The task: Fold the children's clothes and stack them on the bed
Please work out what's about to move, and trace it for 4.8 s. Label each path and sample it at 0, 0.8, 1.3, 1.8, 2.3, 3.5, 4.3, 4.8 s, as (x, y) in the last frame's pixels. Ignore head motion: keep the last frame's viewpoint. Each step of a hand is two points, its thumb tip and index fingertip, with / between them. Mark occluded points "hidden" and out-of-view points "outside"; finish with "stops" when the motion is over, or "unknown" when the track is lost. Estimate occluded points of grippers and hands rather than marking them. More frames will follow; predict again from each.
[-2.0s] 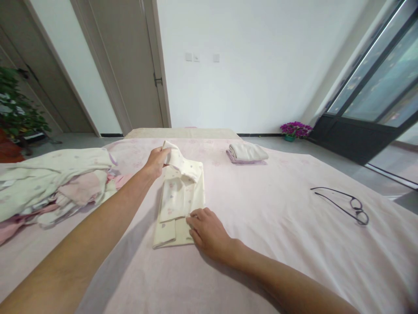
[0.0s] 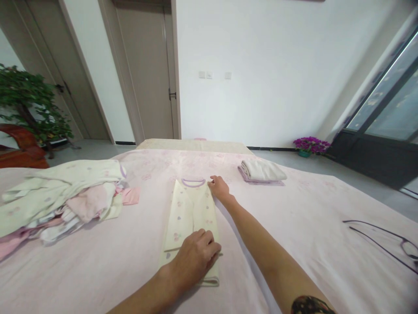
cream patterned child's shirt with purple collar: (191, 223) (192, 221) (195, 226) (194, 226) (194, 225) (193, 223) (189, 230) (189, 232)
left hand: (216, 252)/(216, 254) (211, 244)/(212, 243) (196, 227)/(196, 208) (196, 227)/(197, 213) (191, 227)/(193, 220) (209, 236)/(208, 214) (164, 238)/(171, 234) (162, 248)/(169, 245)
right hand: (210, 183)/(211, 178) (208, 189)/(208, 182) (206, 191)/(207, 183) (206, 191)/(207, 183) (206, 191)/(207, 183) (204, 192)/(207, 182) (206, 237)/(200, 223) (214, 247)/(205, 247)

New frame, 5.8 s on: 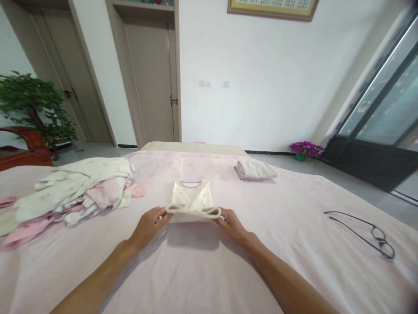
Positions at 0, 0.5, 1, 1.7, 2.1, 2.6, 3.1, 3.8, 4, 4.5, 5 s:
cream patterned child's shirt with purple collar: (192, 202) (191, 204) (191, 203) (192, 203) (189, 197) (190, 196) (190, 197) (194, 213) stops
left hand: (171, 215)/(169, 221) (172, 211)/(169, 218) (176, 225)/(182, 205) (175, 211)/(180, 205) (173, 196)/(172, 201) (177, 196)/(169, 187) (178, 195)/(173, 184) (167, 199)/(167, 200) (173, 198)/(171, 199) (174, 207)/(170, 199) (180, 207)/(176, 206)
right hand: (211, 215)/(206, 218) (212, 206)/(211, 196) (207, 225)/(200, 210) (213, 224)/(206, 202) (206, 202)/(205, 204) (203, 192)/(207, 190) (205, 196)/(206, 195) (223, 197)/(220, 195) (217, 192)/(216, 193) (214, 205)/(214, 197) (213, 204)/(212, 199)

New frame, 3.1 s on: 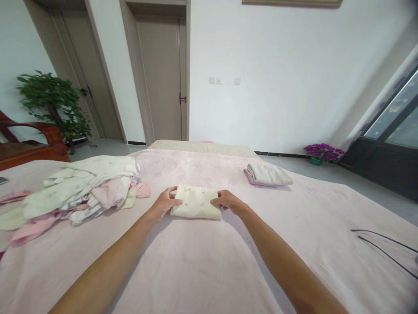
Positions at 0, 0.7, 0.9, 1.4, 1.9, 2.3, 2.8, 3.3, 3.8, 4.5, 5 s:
cream patterned child's shirt with purple collar: (196, 202) (199, 221) (199, 221) (199, 221) (200, 221) (209, 209) (204, 222) (214, 225) (241, 200) (272, 170) (272, 172)
left hand: (183, 200)/(178, 187) (171, 204)/(172, 205) (178, 203)/(176, 203) (178, 213)/(174, 203) (185, 214)/(181, 212) (184, 218)/(189, 216) (182, 232)/(186, 233) (194, 241)/(202, 243) (207, 226)/(209, 209) (202, 222)/(209, 210) (202, 222)/(208, 210)
right hand: (212, 202)/(213, 201) (232, 205)/(229, 202) (225, 199)/(224, 200) (222, 213)/(222, 203) (220, 213)/(220, 206) (233, 209)/(230, 205) (236, 220)/(234, 221) (218, 216)/(215, 214) (249, 199)/(248, 193) (273, 172)/(276, 167) (273, 180)/(273, 178)

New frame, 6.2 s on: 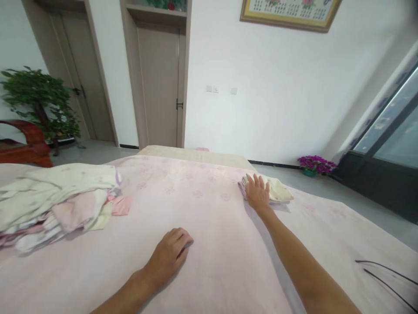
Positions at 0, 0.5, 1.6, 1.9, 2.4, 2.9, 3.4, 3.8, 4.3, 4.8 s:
cream patterned child's shirt with purple collar: (52, 187) (52, 187) (52, 187) (48, 191) (43, 193) (66, 241) (91, 247) (105, 250) stops
left hand: (187, 246)/(194, 246) (175, 243)/(185, 236) (60, 206)/(43, 196) (60, 205)/(51, 202) (60, 205)/(58, 206) (148, 224)/(152, 226) unknown
right hand: (245, 187)/(246, 178) (212, 231)/(213, 217) (215, 235)/(214, 223) (215, 235)/(214, 223) (215, 235)/(214, 223) (215, 236)/(214, 223) (215, 234)/(214, 223) (215, 233)/(214, 224) (219, 233)/(217, 228) (221, 234)/(218, 229)

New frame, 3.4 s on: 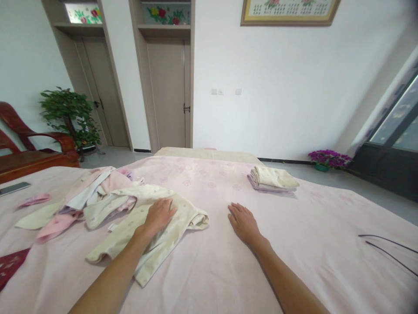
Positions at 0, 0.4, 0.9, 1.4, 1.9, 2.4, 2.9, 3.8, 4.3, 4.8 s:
cream patterned child's shirt with purple collar: (143, 217) (149, 223) (149, 223) (149, 223) (149, 223) (149, 223) (150, 223) (170, 222) (173, 228) (181, 220)
right hand: (231, 215)/(229, 208) (231, 214)/(229, 208) (234, 214)/(232, 211) (236, 215)/(232, 212) (235, 218)/(231, 212) (235, 218)/(230, 212) (218, 220)/(216, 213) (219, 210)/(216, 203) (211, 225)/(205, 212) (223, 198)/(219, 195)

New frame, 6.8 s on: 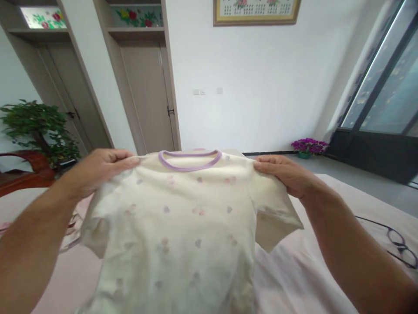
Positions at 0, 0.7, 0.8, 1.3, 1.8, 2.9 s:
cream patterned child's shirt with purple collar: (186, 227) (205, 231) (205, 231) (206, 229) (204, 233) (203, 238)
left hand: (140, 162)/(139, 167) (208, 200)/(208, 193) (212, 203)/(212, 194) stops
right hand: (253, 167)/(251, 174) (227, 192)/(229, 195) (229, 193)/(234, 197) (265, 197)/(269, 199) (246, 196)/(245, 189) (280, 207)/(280, 201)

